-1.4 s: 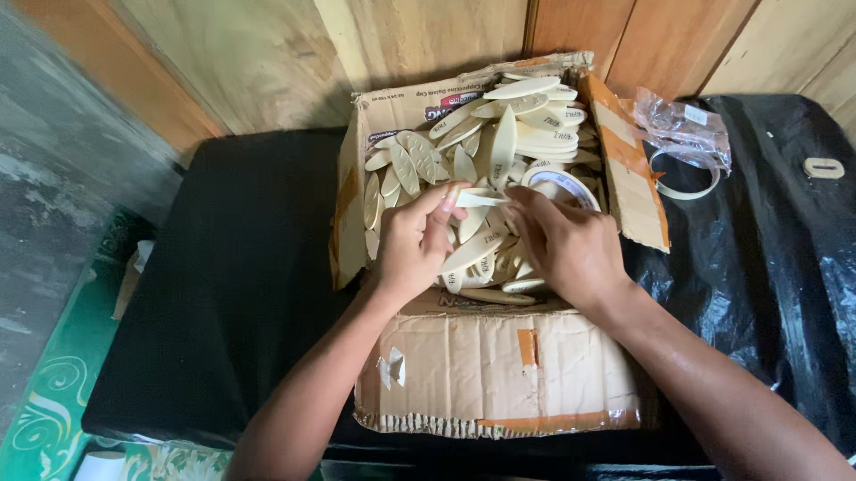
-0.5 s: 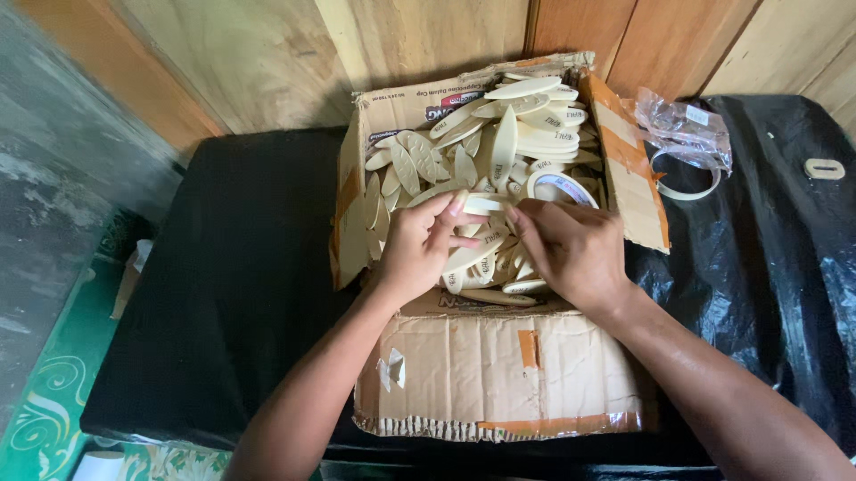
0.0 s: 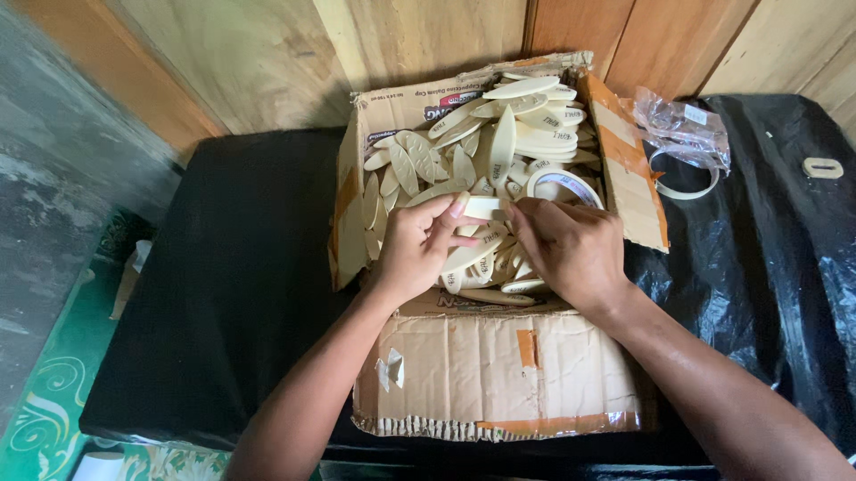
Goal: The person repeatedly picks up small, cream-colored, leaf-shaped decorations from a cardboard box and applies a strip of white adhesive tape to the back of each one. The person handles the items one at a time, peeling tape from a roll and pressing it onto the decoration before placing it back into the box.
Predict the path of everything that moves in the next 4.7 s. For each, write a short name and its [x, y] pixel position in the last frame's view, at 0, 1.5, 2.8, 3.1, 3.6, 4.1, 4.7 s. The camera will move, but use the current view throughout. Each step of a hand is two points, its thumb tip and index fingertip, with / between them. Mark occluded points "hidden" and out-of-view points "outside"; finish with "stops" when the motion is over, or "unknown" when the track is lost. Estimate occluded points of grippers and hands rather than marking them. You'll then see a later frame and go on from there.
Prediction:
left hand: [463, 212]/[482, 204] [469, 225]/[487, 204] [460, 226]/[479, 188] [461, 228]/[479, 187] [466, 228]/[482, 188] [477, 230]/[486, 185] [464, 221]/[489, 204]
right hand: [515, 208]/[519, 215] [519, 208]/[518, 203] [508, 215]/[512, 209] [511, 212]/[513, 210] [511, 211]/[514, 209] [509, 210]/[506, 197] [500, 222]/[494, 194]

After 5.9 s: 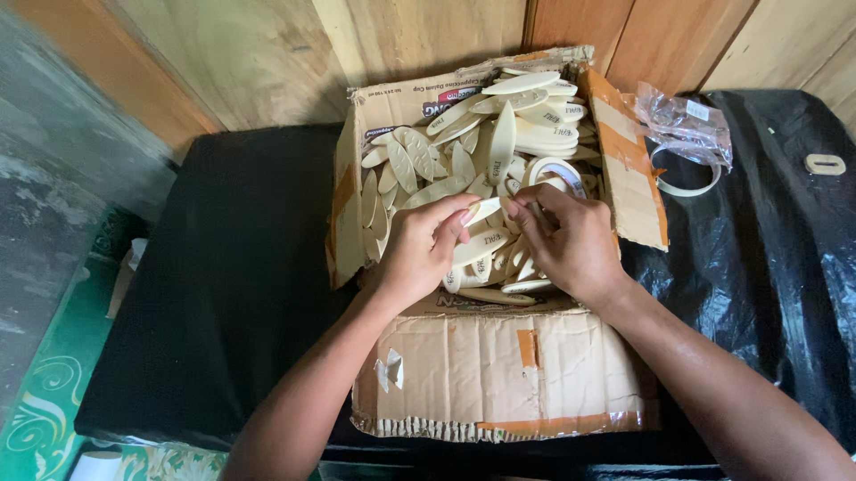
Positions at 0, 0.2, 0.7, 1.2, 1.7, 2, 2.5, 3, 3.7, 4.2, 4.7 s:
cream leaf-shaped decoration: [480, 210] [480, 210] [475, 222] [469, 212] [474, 215] [475, 216] [468, 226] [468, 222] [478, 221] [480, 221] [482, 227]
white tape roll with blue-printed core: [554, 188] [554, 188] [546, 195] [548, 191] [549, 195] [550, 196] [544, 198] [540, 198] stops
left hand: [461, 213]/[482, 201] [461, 214]/[482, 203] [476, 226]/[492, 223] [467, 219]/[487, 213] [464, 219]/[490, 213] [469, 220]/[492, 215] [479, 227]/[493, 221] [474, 226]/[485, 223] [465, 227]/[487, 223] [474, 222]/[488, 223] [475, 232]/[490, 233]
right hand: [513, 201]/[515, 204] [512, 202]/[512, 202] [500, 217]/[491, 212] [502, 216]/[496, 207] [509, 212]/[501, 206] [511, 211]/[501, 205] [506, 225]/[487, 211] [500, 225]/[486, 215] [506, 224]/[497, 222] [506, 224]/[495, 222] [500, 232]/[484, 229]

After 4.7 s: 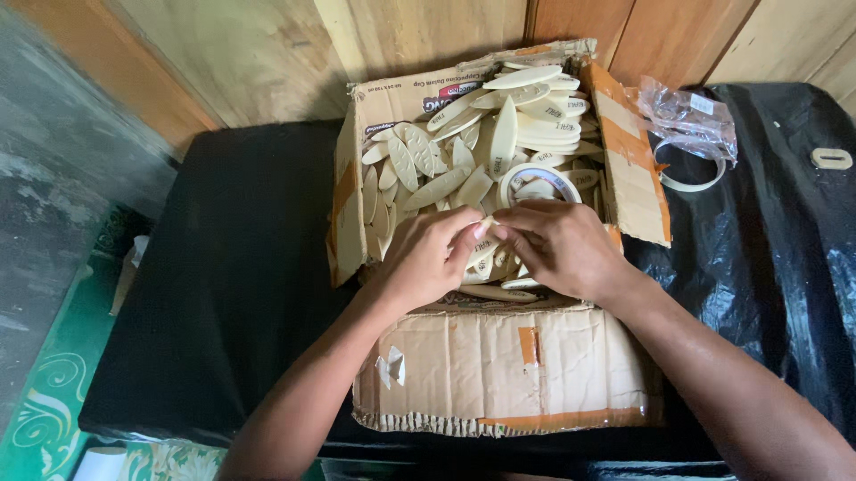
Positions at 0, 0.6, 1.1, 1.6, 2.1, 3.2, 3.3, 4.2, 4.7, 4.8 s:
cream leaf-shaped decoration: [483, 223] [456, 204] [446, 205] [446, 222] [457, 257] [451, 175] [451, 183] [479, 201] [487, 205] [487, 206]
white tape roll with blue-printed core: [539, 199] [530, 207] [532, 203] [528, 194] [547, 193] [554, 173] [550, 175] [550, 187] stops
left hand: [476, 229]/[491, 229] [463, 206]/[473, 216] [487, 225]/[481, 209] [492, 228]/[491, 214] [499, 250]/[505, 257] [444, 183]/[455, 146] [456, 195]/[454, 169] [475, 220]/[485, 195] [480, 226]/[490, 202] [479, 226]/[492, 202]
right hand: [500, 228]/[485, 226] [477, 251]/[485, 254] [494, 245]/[506, 152] [497, 250]/[504, 196] [494, 225]/[545, 150] [524, 202]/[522, 198] [519, 201]/[530, 220] [509, 219]/[507, 217] stops

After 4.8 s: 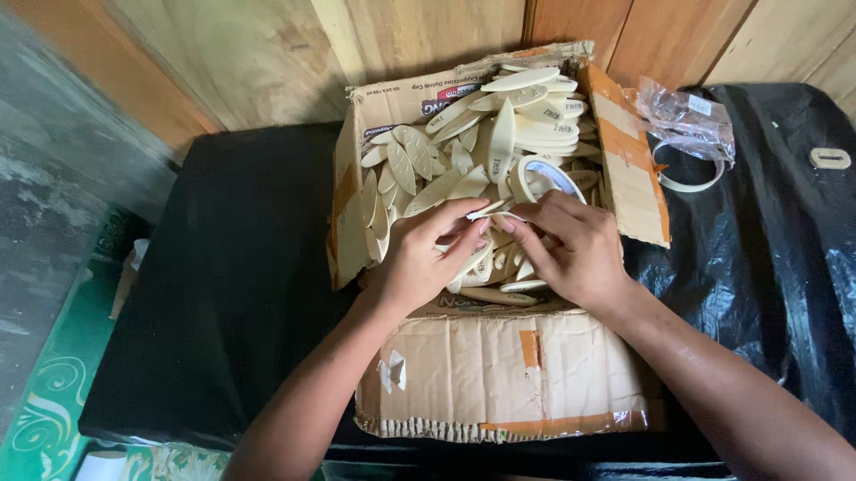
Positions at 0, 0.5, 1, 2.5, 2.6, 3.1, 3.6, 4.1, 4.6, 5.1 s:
left hand: [478, 228]/[491, 205] [480, 230]/[489, 210] [481, 242]/[494, 212] [474, 223]/[495, 217] [475, 224]/[496, 219] [480, 225]/[496, 218] [480, 241]/[493, 217] [478, 240]/[495, 214] [482, 239]/[494, 213] [454, 219]/[473, 207]
right hand: [509, 220]/[509, 220] [504, 221]/[511, 219] [502, 221]/[510, 220] [506, 222]/[506, 224] [505, 224]/[507, 225] [506, 223]/[507, 226] [507, 225]/[509, 225] [505, 224]/[504, 224] [504, 228]/[502, 223] [501, 214]/[517, 196]

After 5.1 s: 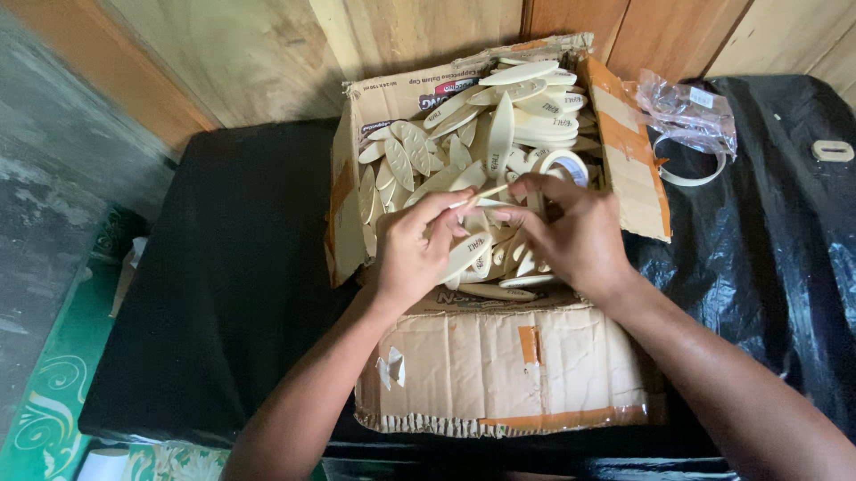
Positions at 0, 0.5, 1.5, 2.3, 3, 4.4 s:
left hand: [453, 214]/[471, 201] [453, 204]/[466, 196] [463, 214]/[476, 202] [463, 221]/[491, 197] [446, 210]/[472, 188] [454, 218]/[483, 194]
right hand: [500, 209]/[516, 190] [507, 202]/[502, 199] [517, 198]/[544, 134] [502, 211]/[496, 195] [502, 206]/[517, 186] [509, 202]/[509, 178]

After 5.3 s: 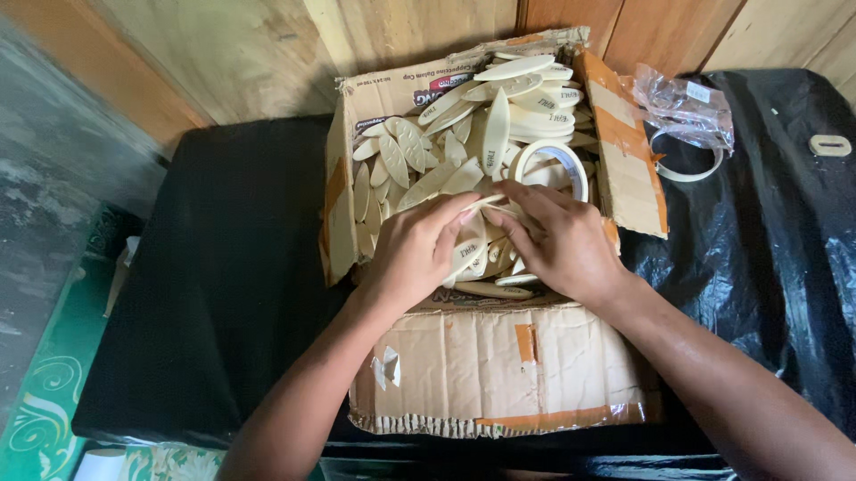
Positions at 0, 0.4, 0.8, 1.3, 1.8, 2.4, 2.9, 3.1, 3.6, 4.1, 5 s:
cream leaf-shaped decoration: [483, 203] [479, 199] [477, 205] [474, 216] [477, 205] [475, 206] [473, 209] [473, 209] [473, 210] [461, 223] [459, 218]
white tape roll with blue-printed core: [550, 176] [555, 174] [552, 175] [542, 177] [547, 180] [544, 180] [542, 182] [541, 182] [542, 182] [534, 189] [530, 187]
left hand: [450, 215]/[480, 194] [452, 210]/[481, 193] [457, 210]/[481, 205] [463, 229]/[484, 205] [452, 215]/[480, 195] [446, 217]/[475, 194] [450, 218]/[479, 200] [455, 217]/[481, 202] [454, 218]/[482, 207] [479, 221]/[485, 214] [474, 220]/[482, 216]
right hand: [492, 210]/[490, 185] [508, 200]/[512, 163] [510, 196]/[511, 162] [499, 205]/[496, 182] [491, 219]/[496, 173] [495, 207]/[501, 205] [506, 206]/[502, 206] [503, 206]/[496, 203] [505, 207]/[496, 207] [496, 209]/[491, 214] [495, 232]/[477, 200]

